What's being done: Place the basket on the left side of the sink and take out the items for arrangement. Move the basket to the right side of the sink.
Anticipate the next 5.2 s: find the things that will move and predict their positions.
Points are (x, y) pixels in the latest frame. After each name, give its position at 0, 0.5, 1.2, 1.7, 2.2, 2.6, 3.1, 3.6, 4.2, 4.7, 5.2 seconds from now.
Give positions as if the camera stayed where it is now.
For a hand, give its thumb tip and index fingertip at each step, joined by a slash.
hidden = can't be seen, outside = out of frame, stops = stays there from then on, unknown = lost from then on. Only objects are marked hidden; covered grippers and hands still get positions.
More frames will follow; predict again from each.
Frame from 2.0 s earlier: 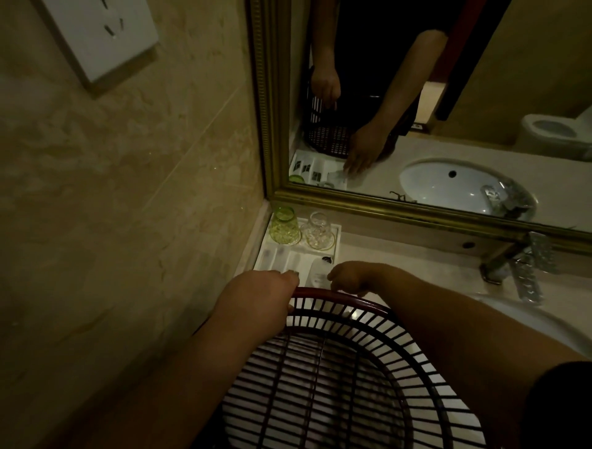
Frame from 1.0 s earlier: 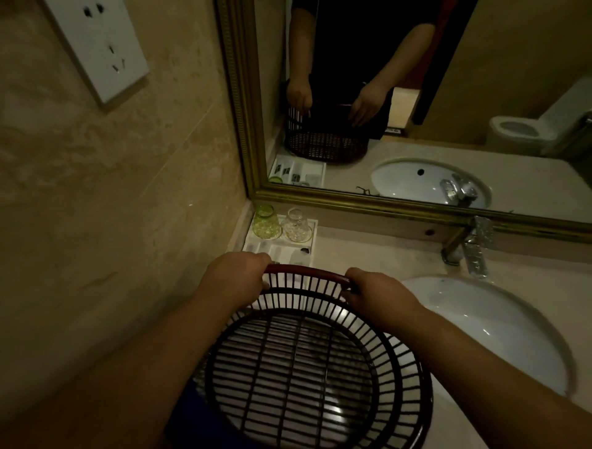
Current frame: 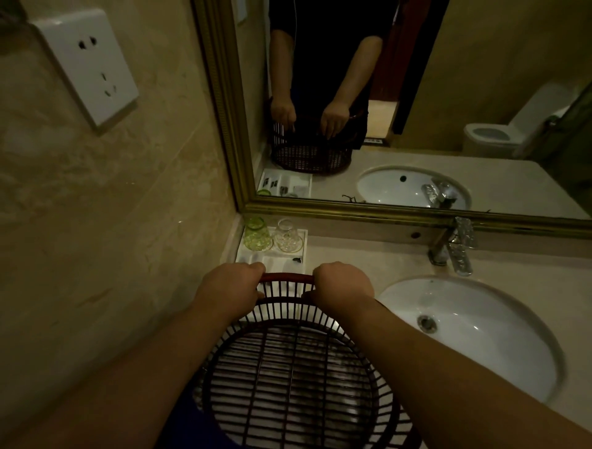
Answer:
dark red plastic basket: (296, 366) (293, 367) (293, 369) (301, 416) (295, 396) (296, 398) (297, 398) (409, 383) outside outside outside
left hand: (263, 291)/(256, 277) (263, 296)/(256, 281) (188, 349)/(185, 328) (197, 361)/(198, 343) (190, 343)/(186, 333) (184, 352)/(186, 342) (189, 351)/(184, 341) (288, 334)/(299, 322) (502, 317)/(508, 310) (575, 283)/(579, 270) outside
right hand: (304, 292)/(319, 286) (303, 292)/(317, 287) (300, 293)/(306, 283) (362, 337)/(369, 332) (386, 334)/(393, 335) (403, 365)/(403, 370) (407, 358)/(402, 365) (531, 337)/(522, 339) outside outside outside

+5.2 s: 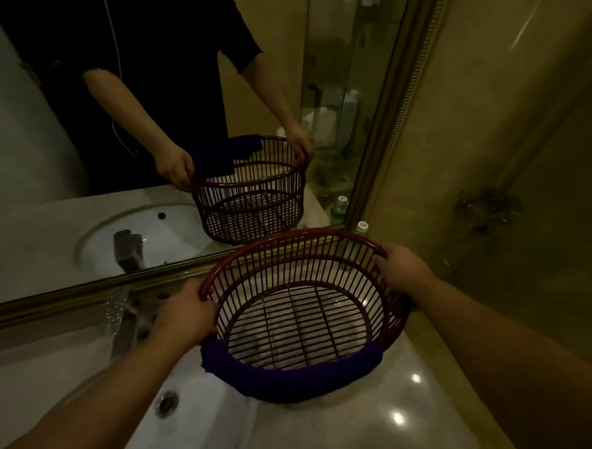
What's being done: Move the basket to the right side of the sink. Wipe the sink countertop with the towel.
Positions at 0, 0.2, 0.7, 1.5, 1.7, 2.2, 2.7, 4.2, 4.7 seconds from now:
dark red plastic basket: (302, 310) (304, 301) (306, 299) (303, 299) (303, 300) (302, 295) (304, 293) (322, 274) (322, 274)
purple towel: (289, 382) (289, 382) (289, 382) (289, 382) (289, 382) (289, 382) (289, 382) (271, 320) (102, 362)
left hand: (213, 298)/(212, 289) (230, 280)/(230, 276) (241, 274)/(243, 270) (242, 272)/(244, 264) (241, 272)/(245, 263) (247, 277)/(247, 268) (250, 270)/(241, 270) (195, 314)/(199, 295) (49, 327)/(57, 324)
right hand: (375, 254)/(373, 258) (375, 241)/(373, 244) (377, 235)/(376, 238) (374, 233)/(373, 235) (373, 233)/(373, 235) (375, 232)/(377, 235) (375, 231)/(380, 235) (357, 285)/(351, 276) (140, 311)/(126, 306)

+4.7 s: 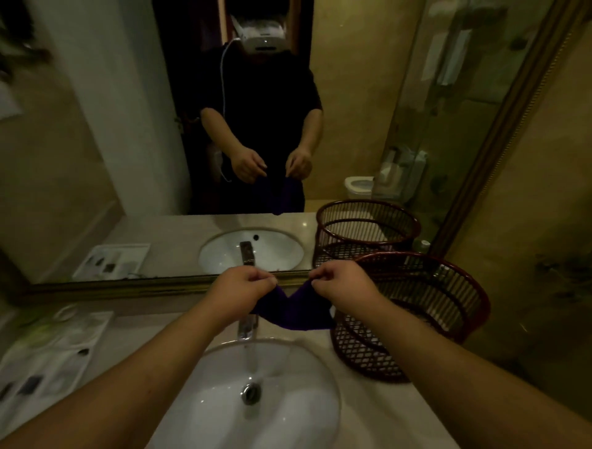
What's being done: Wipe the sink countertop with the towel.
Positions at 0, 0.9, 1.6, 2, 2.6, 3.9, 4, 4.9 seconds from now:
purple towel: (294, 310) (138, 356) (141, 353) (141, 351) (129, 380) outside outside outside
left hand: (274, 279)/(276, 279) (45, 427)/(33, 410) outside outside outside outside outside outside
right hand: (313, 285)/(309, 279) (143, 340)/(139, 333) (128, 361)/(140, 341) (122, 365)/(134, 343) (110, 399)/(119, 372) outside outside outside

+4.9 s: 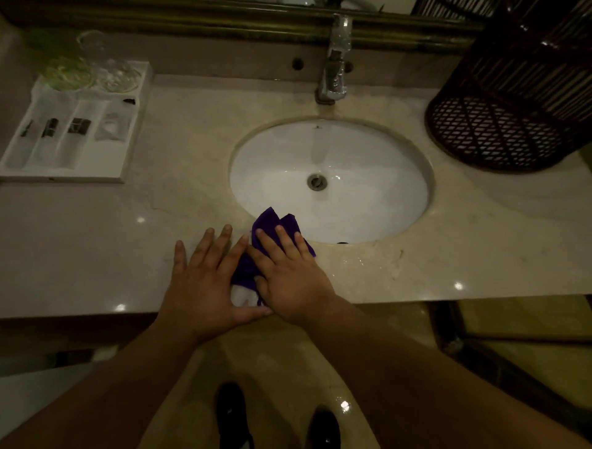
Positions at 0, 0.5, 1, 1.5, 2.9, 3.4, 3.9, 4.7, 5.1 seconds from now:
purple towel: (270, 245) (311, 252) (357, 253) (391, 250) (448, 223) (411, 252) (319, 254) (337, 254) (411, 253)
left hand: (271, 308)/(243, 237) (314, 315)/(289, 241) (360, 314)/(337, 239) (394, 308)/(365, 239) (414, 295)/(379, 235) (374, 302)/(344, 235) (294, 298)/(271, 235) (329, 300)/(308, 239) (399, 302)/(371, 236)
right hand: (256, 274)/(250, 239) (297, 281)/(291, 246) (343, 279)/(337, 246) (378, 273)/(373, 240) (435, 235)/(434, 209) (392, 266)/(396, 236) (297, 277)/(302, 242) (318, 283)/(316, 247) (398, 275)/(396, 241)

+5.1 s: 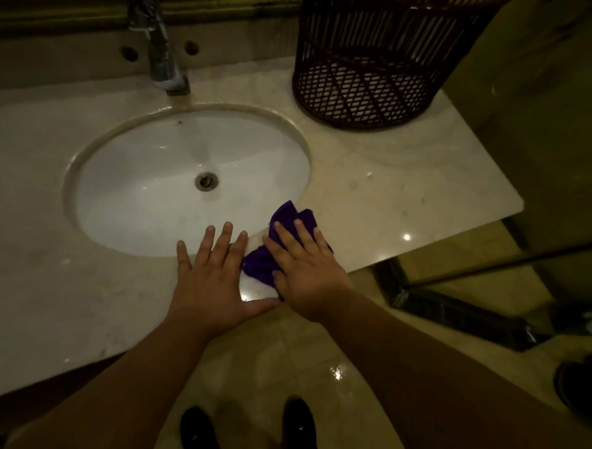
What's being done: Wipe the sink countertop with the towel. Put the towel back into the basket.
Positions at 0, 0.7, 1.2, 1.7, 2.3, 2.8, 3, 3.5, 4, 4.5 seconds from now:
purple towel: (285, 241) (354, 208) (335, 221) (308, 233) (296, 241) (240, 170) (221, 135) (168, 156) (189, 136) (324, 68)
left hand: (277, 298)/(243, 234) (292, 287)/(258, 228) (293, 286)/(258, 230) (292, 285)/(258, 230) (292, 284)/(259, 228) (279, 224)/(240, 183) (220, 195)/(205, 179) (144, 130)/(151, 126) (166, 117)/(174, 117) (279, 39)/(276, 32)
right hand: (275, 269)/(268, 233) (341, 226)/(340, 197) (317, 239)/(324, 205) (289, 257)/(295, 221) (304, 231)/(303, 212) (232, 118)/(218, 83) (247, 82)/(225, 26) (229, 171)/(227, 138) (229, 118)/(238, 109) (394, 42)/(393, 48)

